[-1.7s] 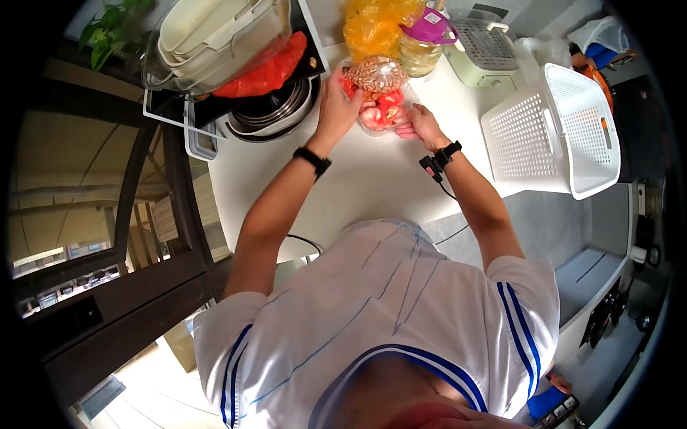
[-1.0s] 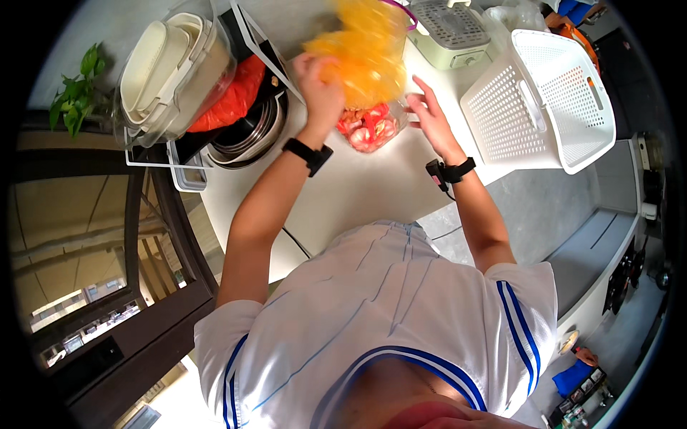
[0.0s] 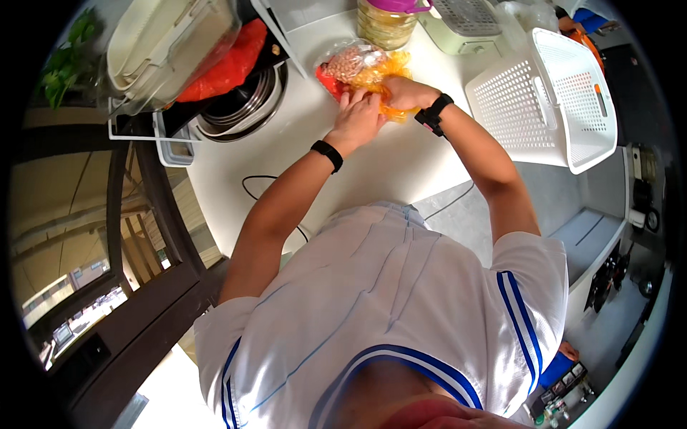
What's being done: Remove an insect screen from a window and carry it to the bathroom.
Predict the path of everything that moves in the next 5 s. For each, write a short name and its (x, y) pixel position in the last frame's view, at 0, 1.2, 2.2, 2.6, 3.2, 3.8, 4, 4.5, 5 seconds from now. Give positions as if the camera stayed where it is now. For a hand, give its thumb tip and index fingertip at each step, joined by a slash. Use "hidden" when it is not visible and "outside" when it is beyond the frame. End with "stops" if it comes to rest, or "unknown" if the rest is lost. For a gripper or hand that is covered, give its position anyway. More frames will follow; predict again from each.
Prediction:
yellow plastic bag: (391, 84) (396, 77) (389, 74) (390, 78) (402, 67) (441, 42) (447, 45) (443, 52) (443, 52)
clear container of bagged food: (352, 75) (352, 75) (352, 75) (352, 75) (362, 84) (408, 72) (403, 76) (369, 99) (369, 99)
white and black rack loaded with baskets: (199, 70) (199, 70) (199, 70) (199, 70) (199, 70) (199, 70) (199, 70) (224, 81) (223, 82)
left hand: (390, 114)/(386, 89) (388, 115)/(383, 96) (374, 119)/(378, 102) (343, 97)/(316, 91) (373, 96)/(361, 86) (380, 119)/(361, 102) (284, 124)/(277, 119) (178, 136)/(155, 138) (181, 137)/(157, 136)
right hand: (393, 98)/(390, 89) (386, 85)/(386, 82) (397, 84)/(392, 70) (385, 93)/(381, 84) (400, 81)/(396, 75) (434, 66)/(441, 59) (410, 62)/(414, 50) (284, 37)/(285, 40) (291, 33)/(288, 37)

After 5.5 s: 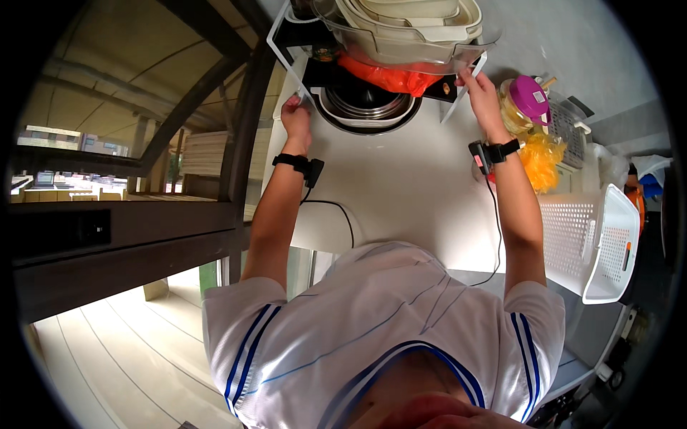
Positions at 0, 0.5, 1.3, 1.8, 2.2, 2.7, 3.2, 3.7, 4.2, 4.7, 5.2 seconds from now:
white and black rack loaded with baskets: (378, 66) (381, 65) (385, 67) (389, 69) (385, 69) (402, 68) (408, 67) stops
stack of metal pans and bowls: (366, 106) (366, 104) (394, 111) stops
flat white and gray container: (293, 90) (293, 90) (293, 90) (293, 90) (293, 90) (293, 90) (293, 90) (280, 93) (253, 131) (345, 188) (432, 157)
left hand: (304, 101)/(297, 90) (333, 117)/(327, 111) (357, 114)/(344, 104) (281, 32)/(300, 33) (276, 33)/(290, 33) (280, 68)/(291, 65) (342, 109)/(345, 109) (301, 122)/(274, 102) (273, 157)/(265, 147) (342, 193)/(342, 173) (418, 159)/(407, 143)
right hand: (466, 66)/(461, 69) (495, 43)/(470, 53) (495, 48)/(484, 39) (497, 50)/(487, 44) (495, 51)/(485, 43) (517, 59)/(504, 53) (450, 146)/(444, 138) (417, 170)/(411, 169) (405, 182)/(399, 181) (398, 199)/(392, 199) (431, 206)/(424, 203)

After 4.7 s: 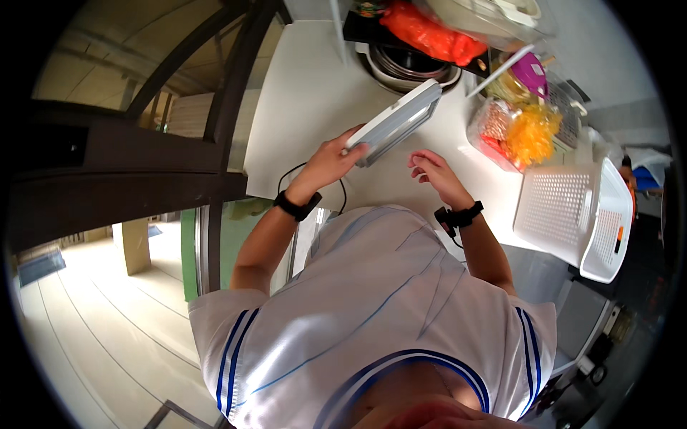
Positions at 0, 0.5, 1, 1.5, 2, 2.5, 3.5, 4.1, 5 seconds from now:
flat white and gray container: (394, 122) (476, 109) (424, 195) stops
dark-framed insect screen: (150, 64) (150, 64) (150, 64) (150, 64) (150, 64) (118, 68) (159, 5) hidden hidden
left hand: (366, 142)/(364, 124) (440, 119)/(427, 104) (407, 122)/(382, 107) (229, 160)/(207, 152) (182, 212)/(157, 207) (194, 207)/(170, 201) (254, 175)/(206, 162) (343, 151)/(299, 124) (295, 142)/(259, 114)
right hand: (418, 156)/(411, 156) (448, 166)/(440, 164) (461, 156)/(459, 146) (282, 174)/(253, 148) (122, 146)/(76, 176) (114, 151)/(65, 168) (127, 177)/(89, 149) (204, 325)/(145, 312) unknown

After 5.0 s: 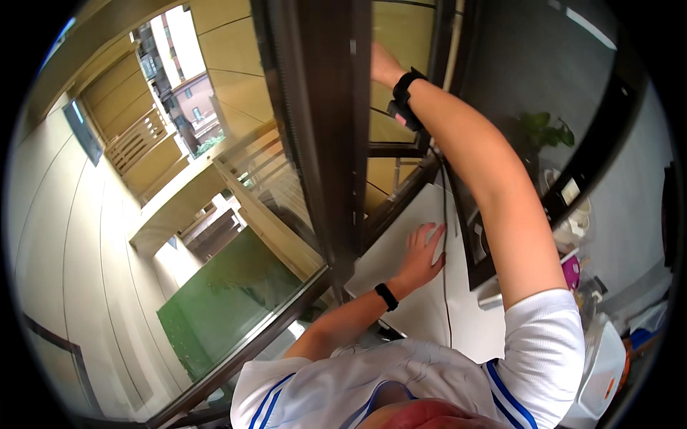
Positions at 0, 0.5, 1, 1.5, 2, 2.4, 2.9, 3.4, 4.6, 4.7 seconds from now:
dark-framed insect screen: (531, 123) (531, 123) (531, 123) (531, 123) (531, 123) (531, 123) (531, 123) (531, 123) (525, 173) (521, 171)
dark-framed glass window sash with handle: (403, 48) (411, 43) (398, 49) (392, 67) (395, 99) (397, 110) (400, 81) (406, 49) stops
left hand: (443, 255)/(441, 224) (399, 251)/(387, 219) (402, 252)/(393, 217) (402, 253)/(410, 233) (404, 265)/(411, 241) (394, 267)/(401, 244) (421, 287)/(431, 265) (460, 269)/(456, 261) (448, 222)/(463, 226) (438, 212)/(450, 216)
right hand: (351, 45)/(350, 44) (303, 57)/(307, 54) (313, 52)/(319, 49) (344, 38)/(345, 45) (412, 41)/(411, 55) (427, 40)/(425, 62) (410, 89)/(396, 109) (580, 244)/(610, 225) (491, 234)/(511, 211) (488, 233)/(507, 211)

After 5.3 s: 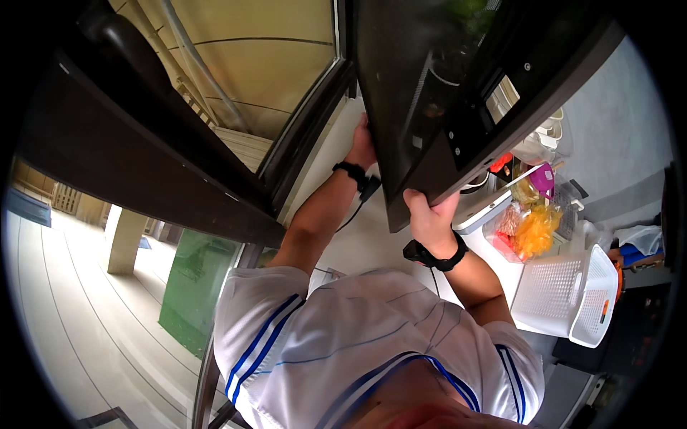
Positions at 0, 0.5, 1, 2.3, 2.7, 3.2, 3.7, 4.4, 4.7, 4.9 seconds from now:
dark-framed insect screen: (440, 70) (445, 50) (475, 8) (568, 300) (570, 424) outside (589, 414) (609, 376) (616, 348) (622, 321)
left hand: (363, 116)/(388, 114) (363, 117)/(393, 117) (378, 147)/(404, 152) (403, 281)/(424, 279) (451, 341)/(459, 345) (493, 349)/(489, 346) (603, 358)/(601, 355) (601, 339)/(600, 338) (606, 313)/(604, 311) (607, 289)/(606, 287)
right hand: (409, 188)/(430, 140) (405, 198)/(420, 163) (422, 248)/(438, 213) (601, 413)/(601, 393) outside outside outside (578, 412)/(577, 411) (595, 381)/(593, 379) (609, 356)/(607, 354)

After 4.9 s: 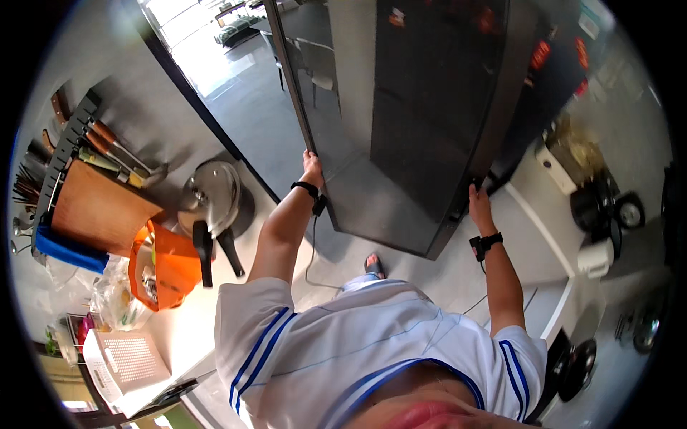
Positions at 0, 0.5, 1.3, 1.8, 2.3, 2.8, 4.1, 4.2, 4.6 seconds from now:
dark-framed insect screen: (397, 118) (319, 79) (260, 57) (244, 42) (229, 36) (229, 23) (193, 33) (187, 37) (167, 45)
left hand: (312, 148)/(314, 146) (270, 131)/(271, 126) (231, 94)/(231, 94) (214, 71)/(216, 71) (203, 57)/(203, 60) (206, 38)/(206, 39) (178, 49)/(177, 51) (173, 53)/(172, 55) (157, 61)/(156, 63)
right hand: (471, 179)/(473, 174) (391, 81)/(395, 84) (310, 42)/(309, 45) (280, 30)/(280, 33) (258, 23)/(258, 27) (254, 12)/(255, 15) (207, 21)/(208, 23) (200, 24)/(201, 27) (178, 33)/(177, 35)

